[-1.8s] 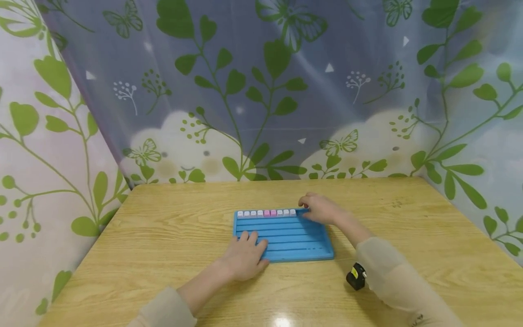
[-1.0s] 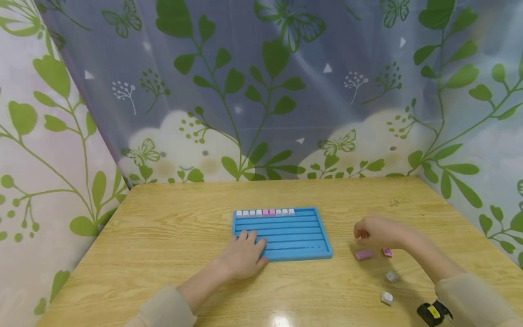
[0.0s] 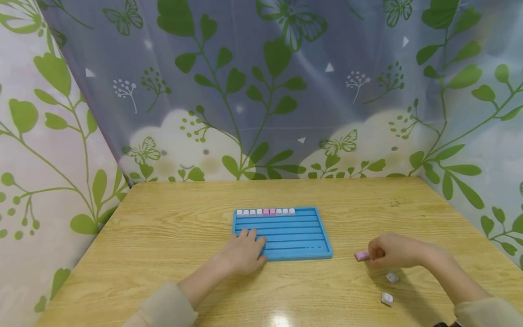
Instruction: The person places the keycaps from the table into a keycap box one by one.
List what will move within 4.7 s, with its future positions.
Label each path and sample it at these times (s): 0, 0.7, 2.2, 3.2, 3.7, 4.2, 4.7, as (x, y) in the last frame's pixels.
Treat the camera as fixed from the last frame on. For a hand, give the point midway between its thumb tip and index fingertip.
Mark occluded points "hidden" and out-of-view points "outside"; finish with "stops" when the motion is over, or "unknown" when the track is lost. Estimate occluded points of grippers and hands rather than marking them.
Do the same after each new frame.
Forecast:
white square keycap: (387, 299) (387, 299) hidden (371, 257) (359, 220) (352, 211) (349, 209)
right hand: (366, 260) (361, 272) (374, 287) (358, 255) (349, 219) (342, 210) (336, 211)

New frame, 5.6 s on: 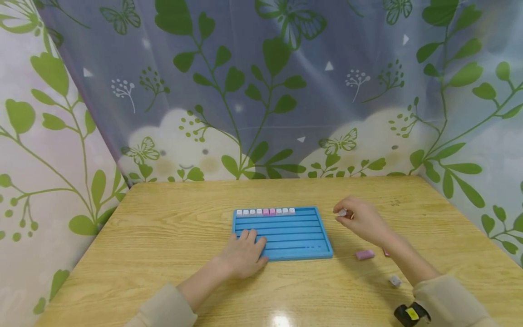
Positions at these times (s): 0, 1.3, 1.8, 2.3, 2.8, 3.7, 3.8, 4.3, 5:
white square keycap: (342, 213) (309, 202) (301, 209) stops
right hand: (332, 213) (303, 201) (297, 206) (295, 209) (296, 209) (294, 209) (294, 208) (313, 203) (347, 216)

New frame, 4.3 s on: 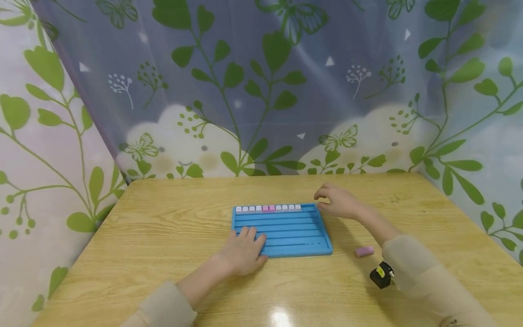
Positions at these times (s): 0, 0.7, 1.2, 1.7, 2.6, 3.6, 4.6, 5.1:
short pink keycap: hidden (388, 247) (388, 247) (387, 246) (387, 242) (378, 232) (349, 217) (335, 215)
right hand: (313, 200) (347, 213) (369, 236) (377, 254) (377, 242) (366, 229) (341, 216) (328, 212)

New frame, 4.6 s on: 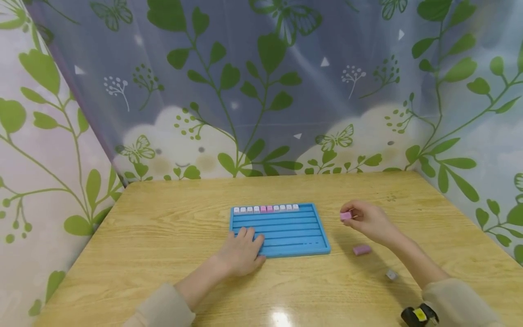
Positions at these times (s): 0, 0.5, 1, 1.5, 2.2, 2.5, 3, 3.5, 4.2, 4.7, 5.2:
short pink keycap: (346, 216) (332, 214) (318, 206) (312, 202) (307, 204) (306, 206) stops
right hand: (338, 215) (325, 212) (313, 205) (308, 202) (303, 204) (302, 205) (300, 206) (300, 206) (300, 205) (301, 205) (314, 207)

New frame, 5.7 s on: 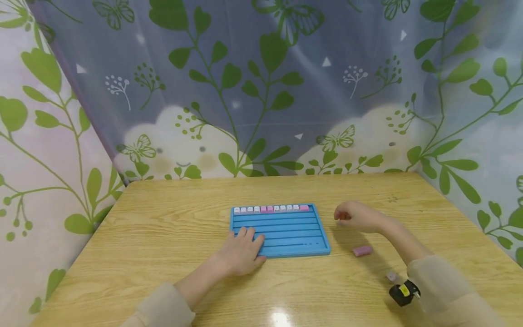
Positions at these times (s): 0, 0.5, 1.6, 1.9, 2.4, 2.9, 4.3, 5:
white square keycap: (391, 276) (391, 276) (383, 257) (377, 252) (356, 236) (335, 233) (273, 211) (250, 214)
right hand: (332, 219) (367, 250) (376, 256) (367, 252) (344, 234) (326, 228) (270, 211) (248, 213)

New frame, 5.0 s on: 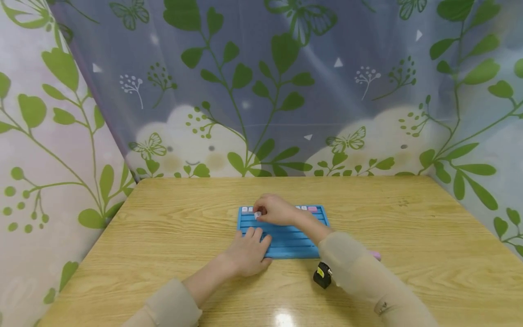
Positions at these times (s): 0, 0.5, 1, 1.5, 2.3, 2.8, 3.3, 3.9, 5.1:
white square keycap: (257, 214) (248, 216) (246, 217) (245, 217) hidden hidden hidden (244, 216) (244, 216)
right hand: (256, 213) (247, 213) (245, 214) (244, 214) (243, 214) (242, 214) (242, 214) (250, 206) (353, 237)

